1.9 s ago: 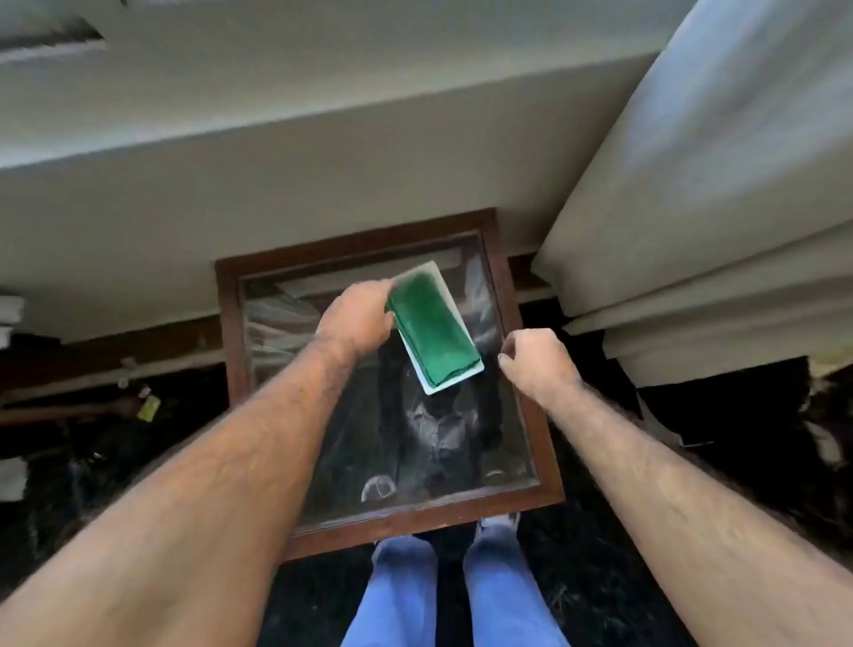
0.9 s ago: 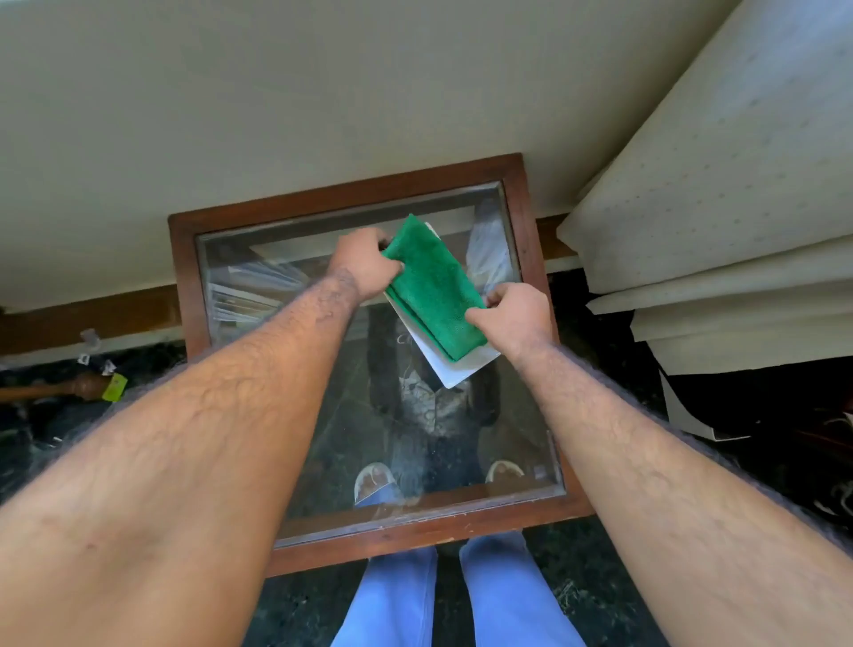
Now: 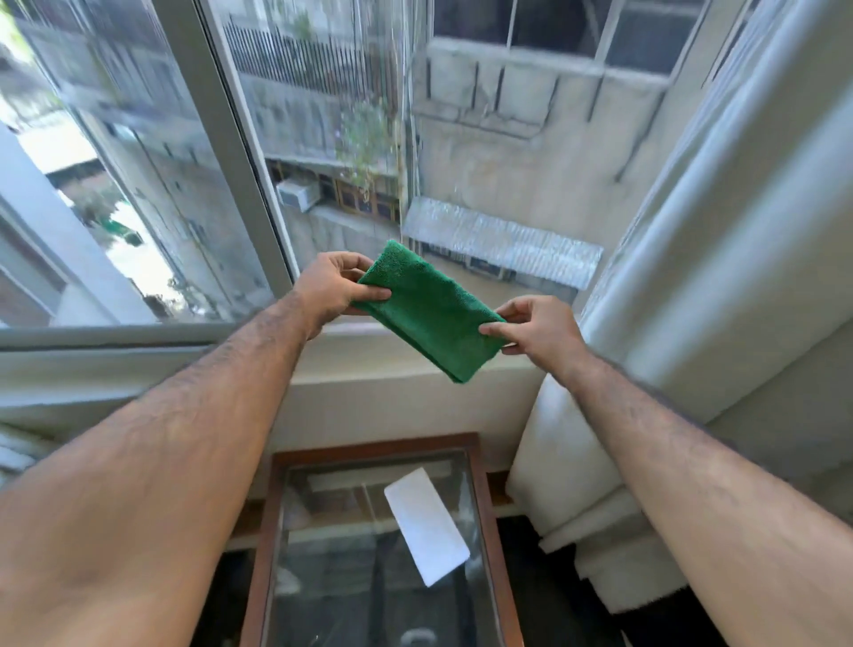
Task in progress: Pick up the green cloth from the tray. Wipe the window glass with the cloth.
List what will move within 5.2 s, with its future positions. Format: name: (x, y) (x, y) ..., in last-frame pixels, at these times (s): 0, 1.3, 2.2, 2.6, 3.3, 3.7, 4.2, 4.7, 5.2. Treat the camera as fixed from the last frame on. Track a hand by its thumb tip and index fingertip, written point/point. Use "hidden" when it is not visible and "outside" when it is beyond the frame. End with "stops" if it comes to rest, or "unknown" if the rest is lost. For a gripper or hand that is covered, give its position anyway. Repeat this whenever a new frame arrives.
folded green cloth: (429, 311) outside outside outside outside outside outside outside outside
left hand: (383, 302)/(378, 282) outside outside outside outside outside outside outside outside
right hand: (481, 331)/(490, 323) outside outside outside outside outside outside outside outside

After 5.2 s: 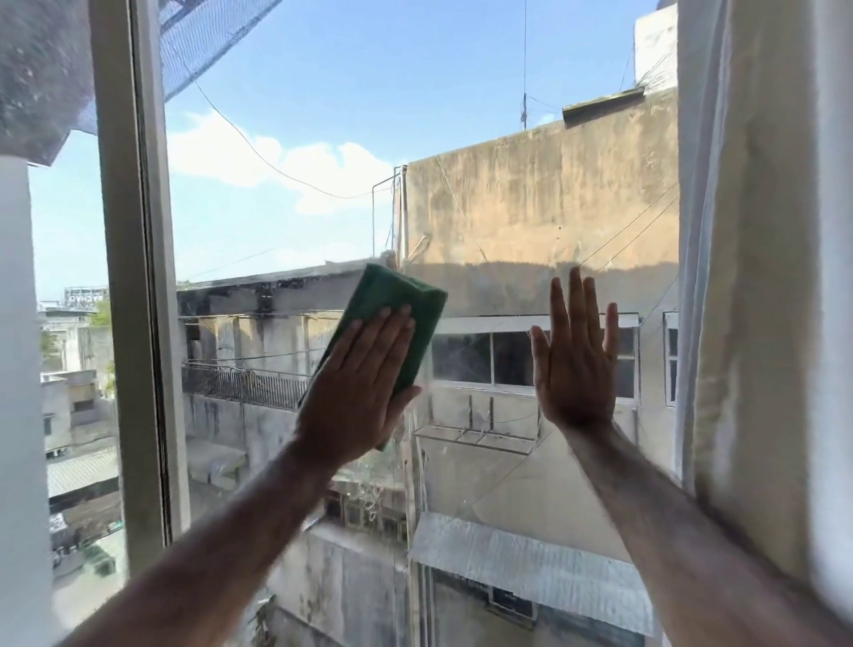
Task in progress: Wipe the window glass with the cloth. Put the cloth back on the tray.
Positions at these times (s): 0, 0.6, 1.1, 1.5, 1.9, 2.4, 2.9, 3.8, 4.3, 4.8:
folded green cloth: (372, 354) (348, 272) (301, 294) (433, 336) (339, 447) (420, 328) (394, 379) (429, 367) (374, 457) outside
left hand: (416, 380)/(399, 320) (404, 287)/(362, 233) (350, 310)/(318, 256) (501, 375)/(471, 310) (391, 481)/(368, 419) (488, 359)/(448, 297) (413, 370)/(422, 337) (394, 315)/(384, 286) (298, 441)/(287, 435) outside
right hand: (545, 325)/(567, 278) (542, 325)/(565, 278) (544, 323)/(566, 275) (542, 324)/(563, 276) (541, 325)/(564, 277) (541, 324)/(564, 278) (544, 324)/(567, 276) (440, 388)/(462, 351) (431, 448)/(445, 426) outside

